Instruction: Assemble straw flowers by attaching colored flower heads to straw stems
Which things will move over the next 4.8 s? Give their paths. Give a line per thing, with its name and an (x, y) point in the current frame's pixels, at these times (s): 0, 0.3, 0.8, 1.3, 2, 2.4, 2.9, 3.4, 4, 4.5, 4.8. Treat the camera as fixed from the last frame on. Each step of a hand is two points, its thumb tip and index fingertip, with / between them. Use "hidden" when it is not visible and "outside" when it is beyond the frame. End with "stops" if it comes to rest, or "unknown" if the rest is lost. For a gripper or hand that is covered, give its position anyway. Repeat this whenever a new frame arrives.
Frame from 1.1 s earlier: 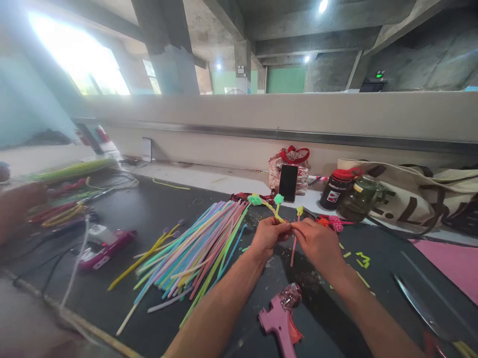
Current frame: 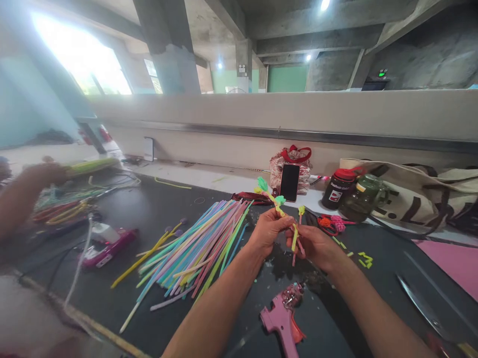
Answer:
straw flower sprig with green and yellow heads: (283, 215) (284, 214) (279, 214) (282, 214) (286, 214) (268, 220) (270, 238) (274, 240) (287, 265) (285, 262) (281, 263)
left hand: (295, 220)/(291, 223) (297, 221)/(291, 222) (292, 218)/(287, 221) (294, 220)/(291, 222) (291, 211)/(294, 216) (268, 217)/(274, 218) (268, 233)/(272, 236) (274, 236)/(277, 240) (287, 263)/(287, 264) (289, 258)/(285, 259) (288, 256)/(285, 259)
right hand: (297, 225)/(288, 235) (293, 230)/(291, 238) (292, 230)/(293, 239) (296, 234)/(288, 242) (297, 237)/(296, 240) (278, 259)/(275, 263) (275, 235)/(276, 228) (279, 238)/(281, 234) (297, 253)/(295, 247) (293, 252)/(288, 247) (291, 249)/(290, 249)

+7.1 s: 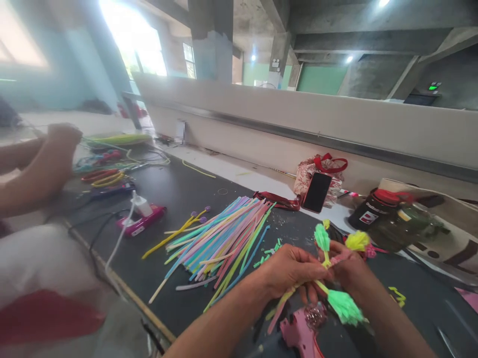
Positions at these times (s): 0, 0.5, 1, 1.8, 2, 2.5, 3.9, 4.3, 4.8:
straw flower sprig with green and yellow heads: (317, 273) (298, 248) (296, 247) (291, 240) (290, 241) (286, 229) (333, 247) stops
long pink straw: hidden hidden hidden (249, 230) (263, 220) (311, 200) (354, 236) (349, 237) (341, 238)
left hand: (330, 273)/(331, 283) (304, 243)/(311, 253) (302, 242)/(311, 251) (295, 235)/(306, 243) (294, 234)/(306, 243) (287, 224)/(296, 229) (344, 240)/(341, 235) (336, 239)/(334, 237) (323, 242)/(331, 238)

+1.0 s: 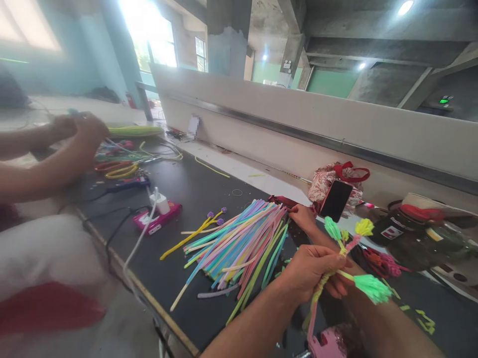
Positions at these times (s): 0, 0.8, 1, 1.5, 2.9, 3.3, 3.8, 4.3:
straw flower sprig with green and yellow heads: (336, 264) (329, 255) (328, 256) (323, 243) (376, 267) (372, 265) (367, 265) (367, 265)
long pink straw: hidden (265, 236) (281, 226) (339, 211) (399, 257) (393, 257) (380, 257) (382, 259)
left hand: (347, 260)/(352, 269) (338, 251)/(346, 260) (336, 250)/(346, 260) (327, 238)/(333, 244) (395, 262)/(384, 255) (381, 259)/(376, 256) (360, 259)/(367, 255) (373, 257)/(367, 255)
right hand: (290, 210)/(292, 206) (284, 205)/(284, 207) (303, 193)/(301, 200) (367, 191)/(370, 193) (391, 262)/(381, 260) (382, 257)/(373, 257) (370, 256)/(362, 257) (375, 254)/(371, 260)

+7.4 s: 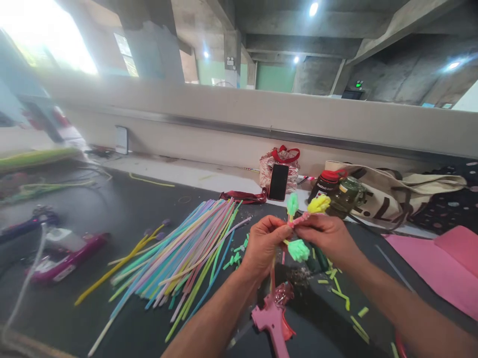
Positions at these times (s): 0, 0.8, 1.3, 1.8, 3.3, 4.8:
straw flower sprig with green and yellow heads: (289, 235) (284, 233) (286, 236) (295, 247) (289, 249) (285, 247)
long pink straw: (314, 251) (292, 222) (317, 257) (329, 261) (357, 216) (297, 230)
left hand: (292, 228)/(286, 233) (288, 223)/(287, 226) (284, 221)/(290, 227) (295, 231)/(293, 234) (289, 232)/(283, 234) (288, 232)/(287, 230)

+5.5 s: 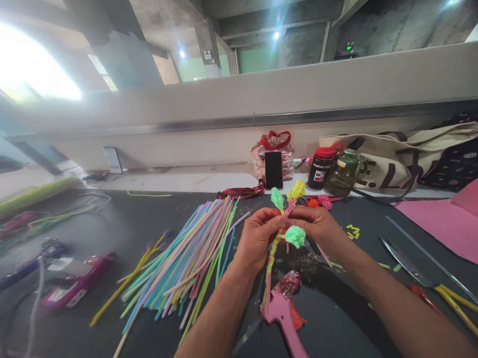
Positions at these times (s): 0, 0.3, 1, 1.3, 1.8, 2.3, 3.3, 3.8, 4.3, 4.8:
straw flower sprig with green and yellow heads: (282, 232) (283, 230) (283, 230) (285, 231) (289, 235) (285, 235) (281, 227) (292, 251) (292, 241) (290, 244)
long pink straw: (321, 251) (319, 246) (318, 249) (320, 251) (323, 246) (322, 245) (294, 213) (344, 198) (312, 227) (303, 239)
left hand: (284, 218)/(281, 219) (290, 223)/(286, 218) (291, 222)/(285, 224) (289, 222)/(286, 225) (284, 216)/(289, 222) (294, 225)/(289, 221) (284, 221)/(280, 227) (295, 244)/(294, 245) (302, 238)/(300, 238) (296, 237)/(293, 240)
right hand: (288, 224)/(280, 220) (290, 221)/(286, 219) (291, 221)/(290, 220) (290, 222)/(292, 223) (295, 218)/(295, 219) (291, 224)/(291, 224) (290, 226)/(285, 226) (296, 228)/(297, 235) (299, 226)/(299, 227) (312, 243)/(313, 255)

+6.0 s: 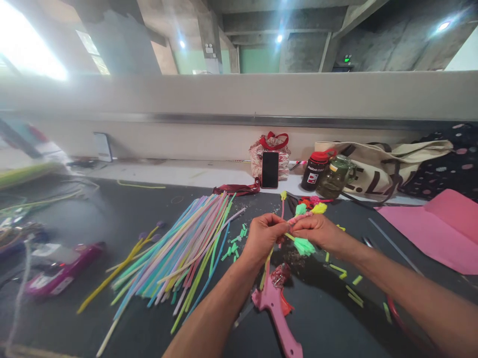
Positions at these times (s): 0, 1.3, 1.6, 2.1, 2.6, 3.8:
straw flower sprig with green and yellow heads: (286, 233) (284, 237) (286, 238) (264, 210) (271, 214) (267, 216)
long pink straw: (296, 221) (287, 220) (287, 216) (318, 227) (300, 237) (271, 222)
left hand: (290, 226)/(285, 229) (287, 224)/(284, 227) (287, 225)/(283, 229) (268, 211)/(266, 214) (261, 206)/(261, 208) (266, 211)/(265, 214)
right hand: (290, 234)/(290, 241) (288, 228)/(294, 231) (295, 219)/(292, 223) (278, 226)/(272, 224) (269, 225)/(263, 225) (278, 227)/(277, 228)

